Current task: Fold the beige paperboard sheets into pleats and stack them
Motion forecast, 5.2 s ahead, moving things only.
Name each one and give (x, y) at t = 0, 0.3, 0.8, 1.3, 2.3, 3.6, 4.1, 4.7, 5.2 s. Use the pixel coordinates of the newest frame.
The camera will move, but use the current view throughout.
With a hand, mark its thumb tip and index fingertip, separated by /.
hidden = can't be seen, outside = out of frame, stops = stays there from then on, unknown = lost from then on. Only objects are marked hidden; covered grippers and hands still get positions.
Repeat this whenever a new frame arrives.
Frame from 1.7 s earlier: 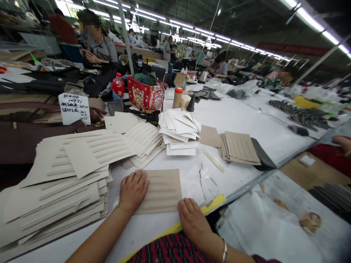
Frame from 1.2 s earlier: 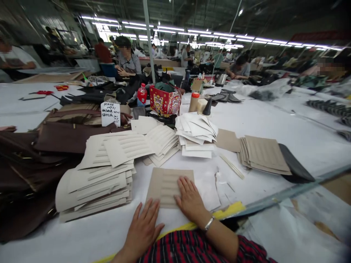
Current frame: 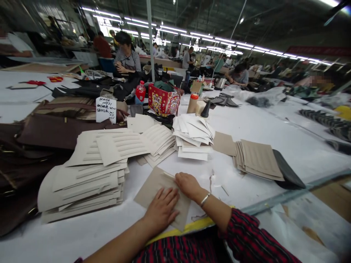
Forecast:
beige ribbed sheet: (163, 197) (165, 197) (173, 198) (173, 195) (173, 195) (173, 195) (176, 195) stops
flat ivory creasing tool: (172, 176) (182, 179) (196, 170) (182, 156) (183, 178) (169, 175) (172, 193) (177, 193) (157, 181)
left hand: (177, 212)/(181, 195) (175, 213)/(181, 197) (176, 215)/(175, 192) (174, 220)/(175, 192) (175, 221)/(174, 192) (164, 220)/(163, 183) (164, 219)/(159, 180) (159, 210)/(155, 178) (154, 204)/(155, 177)
right hand: (177, 179)/(178, 180) (189, 183)/(189, 184) (193, 169)/(195, 166) (179, 152)/(179, 161) (179, 174)/(179, 184) (169, 176)/(169, 187) (166, 183)/(166, 196) (170, 185)/(170, 199) (159, 179)/(158, 192)

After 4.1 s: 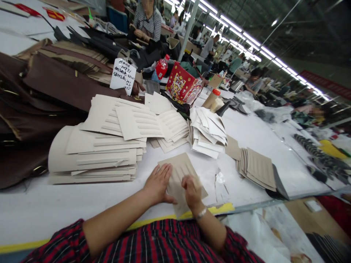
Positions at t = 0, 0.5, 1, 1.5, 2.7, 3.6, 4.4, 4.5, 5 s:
beige ribbed sheet: (181, 183) (181, 182) (183, 184) (185, 182) (181, 180) (265, 168) stops
flat ivory creasing tool: (195, 183) (200, 184) (181, 169) (177, 170) (226, 198) (235, 174) hidden hidden hidden
cream ribbed paperboard: (140, 122) (140, 122) (140, 122) (140, 122) (140, 122) (149, 124) (181, 165) (181, 165) (189, 169)
smooth beige sheet with white underside: hidden hidden hidden hidden hidden hidden (224, 122) (221, 123) (243, 131)
left hand: (174, 203)/(173, 167) (170, 195)/(169, 164) (166, 188)/(170, 163) (159, 180)/(170, 165) (170, 191)/(177, 179) (181, 139)/(180, 126) unknown
right hand: (186, 172)/(184, 183) (191, 175)/(188, 188) (181, 167)/(176, 179) (173, 171)/(169, 183) (212, 191)/(213, 200) (232, 171)/(237, 169) (237, 133)/(237, 128) (233, 135)/(233, 130) (242, 150)/(240, 148)

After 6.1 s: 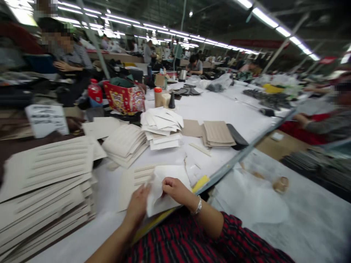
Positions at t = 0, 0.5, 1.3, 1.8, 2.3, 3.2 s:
smooth beige sheet with white underside: (167, 190) (152, 185) (161, 175) (131, 186) (132, 187) (143, 179)
thin white backing paper: (171, 178) (255, 200) (238, 191) stops
left hand: (149, 185)/(153, 184) (137, 180)/(138, 177) (143, 183)/(143, 167) (143, 173)/(142, 168) (121, 167)/(123, 156) (130, 185)/(128, 184)
right hand: (167, 184)/(165, 188) (274, 193)/(269, 191) (162, 171)/(156, 167) (165, 153)/(149, 169) (157, 178)/(138, 195) (167, 184)/(171, 188)

